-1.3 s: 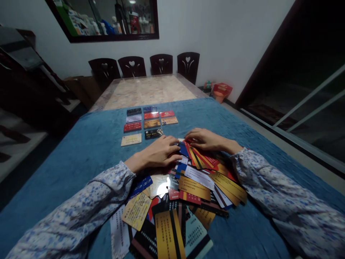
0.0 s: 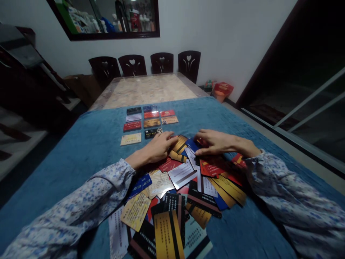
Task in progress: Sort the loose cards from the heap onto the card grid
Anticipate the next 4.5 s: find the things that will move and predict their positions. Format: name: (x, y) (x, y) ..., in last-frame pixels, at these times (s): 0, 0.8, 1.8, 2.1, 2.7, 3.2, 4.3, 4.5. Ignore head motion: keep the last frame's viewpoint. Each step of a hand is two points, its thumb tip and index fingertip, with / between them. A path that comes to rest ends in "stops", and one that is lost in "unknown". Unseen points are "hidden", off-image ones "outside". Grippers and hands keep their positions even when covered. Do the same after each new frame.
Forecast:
small stack of blue cards: (192, 145) (194, 143) (183, 140) (183, 138) (181, 135) (181, 133) (178, 130) (176, 130)
left hand: (170, 147)/(180, 141) (187, 151)/(189, 148) (179, 144)/(178, 143) (176, 142)/(177, 144) (170, 137)/(174, 140) (169, 137)/(172, 141) (171, 132)/(175, 125) (170, 133)/(175, 124)
right hand: (194, 155)/(193, 144) (197, 150)/(191, 138) (189, 143)/(183, 140) (188, 139)/(183, 141) (189, 135)/(184, 135) (190, 135)/(186, 135) (178, 127)/(169, 125) (175, 127)/(170, 126)

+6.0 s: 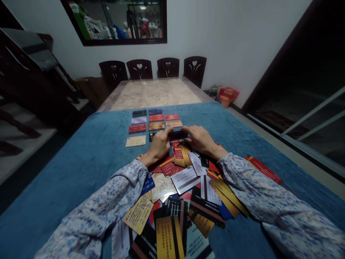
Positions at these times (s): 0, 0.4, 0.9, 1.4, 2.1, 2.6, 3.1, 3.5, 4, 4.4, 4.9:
small stack of blue cards: (178, 134) (179, 131) (168, 119) (158, 108) (153, 109) stops
left hand: (166, 139)/(173, 133) (168, 137)/(175, 129) (162, 130)/(167, 118) (153, 118)/(156, 112) (149, 116)/(151, 114) (150, 116)/(152, 115) (149, 116)/(152, 114) (149, 117)/(155, 112) (153, 130)/(162, 123) (175, 148)/(182, 144) (176, 160)/(177, 157)
right hand: (185, 138)/(180, 130) (187, 135)/(182, 126) (177, 128)/(173, 118) (166, 117)/(163, 112) (161, 114)/(159, 112) (162, 115)/(160, 114) (162, 115)/(159, 112) (166, 113)/(162, 110) (172, 123)/(168, 122) (182, 136)/(180, 138) (180, 145)/(178, 145)

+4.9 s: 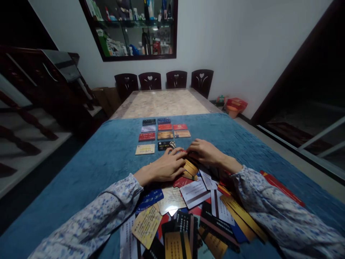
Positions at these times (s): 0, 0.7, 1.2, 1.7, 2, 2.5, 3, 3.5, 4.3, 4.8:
small stack of gold cards: (189, 169) (181, 164) (179, 163) (178, 162) (178, 159) (177, 155) (179, 152) (178, 152) (170, 152) (169, 153)
left hand: (185, 170)/(186, 168) (176, 171)/(180, 162) (175, 170)/(172, 168) (174, 166)/(172, 167) (170, 160)/(173, 164) (167, 159)/(172, 161) (168, 160)/(175, 161) (168, 158)/(174, 157) (163, 155)/(165, 156) (162, 156)/(165, 156)
right hand: (189, 154)/(186, 155) (186, 170)/(181, 163) (183, 166)/(180, 161) (183, 165)/(181, 163) (186, 157)/(181, 157) (187, 155)/(182, 154) (186, 151)/(184, 152) (181, 149)/(178, 149) (176, 153)/(173, 152) (180, 153)/(173, 150)

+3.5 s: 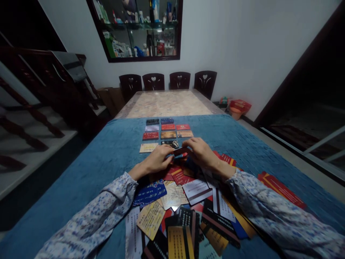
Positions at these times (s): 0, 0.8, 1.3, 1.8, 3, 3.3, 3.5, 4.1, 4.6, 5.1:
small stack of gold cards: (181, 151) (173, 151) (172, 152) (172, 150) (173, 140) (170, 133) stops
left hand: (171, 157)/(177, 155) (166, 153)/(168, 154) (165, 155)/(168, 154) (162, 154)/(171, 148) (165, 147)/(170, 135) (163, 140)/(166, 132) (163, 138)/(165, 135) (162, 139)/(164, 137) stops
right hand: (183, 148)/(181, 148) (178, 152)/(175, 151) (182, 152)/(176, 149) (181, 154)/(175, 146) (181, 144)/(177, 136) (177, 139)/(175, 132) (177, 138)/(176, 134) stops

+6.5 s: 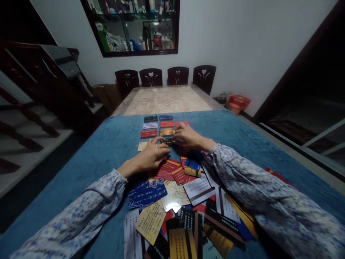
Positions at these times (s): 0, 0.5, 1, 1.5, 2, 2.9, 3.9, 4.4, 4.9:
small stack of dark red cards: (169, 169) (168, 165) (165, 163) (165, 162) (166, 160) (165, 151) stops
left hand: (166, 157)/(171, 155) (163, 170)/(169, 164) (161, 168)/(161, 165) (160, 166)/(158, 167) (159, 160)/(161, 161) (154, 158)/(163, 155) (161, 157)/(166, 156) (156, 157)/(162, 153) (155, 155)/(161, 153)
right hand: (175, 143)/(173, 142) (173, 160)/(171, 158) (170, 170)/(171, 163) (170, 171)/(170, 162) (173, 158)/(170, 159) (173, 150)/(171, 149) (168, 152)/(164, 152) (172, 153)/(167, 150) (170, 154)/(167, 149)

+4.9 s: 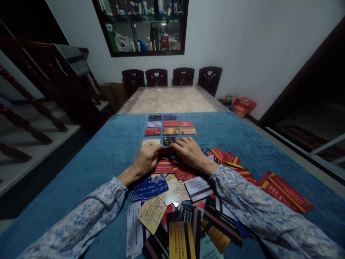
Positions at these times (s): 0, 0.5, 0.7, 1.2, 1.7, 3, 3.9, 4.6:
small stack of dark red cards: (167, 150) (167, 150) (167, 149) (167, 147) (157, 135) (153, 132) stops
left hand: (157, 152)/(163, 150) (157, 155)/(164, 145) (158, 155)/(165, 144) (158, 154)/(165, 141) (151, 143)/(155, 131) (148, 135)/(150, 132) (148, 136)/(150, 132) (147, 136)/(148, 128)
right hand: (173, 152)/(170, 147) (175, 154)/(169, 144) (176, 152)/(170, 144) (175, 150)/(170, 141) (166, 142)/(163, 132) (160, 137)/(159, 131) (160, 135)/(159, 132) (161, 135)/(160, 128)

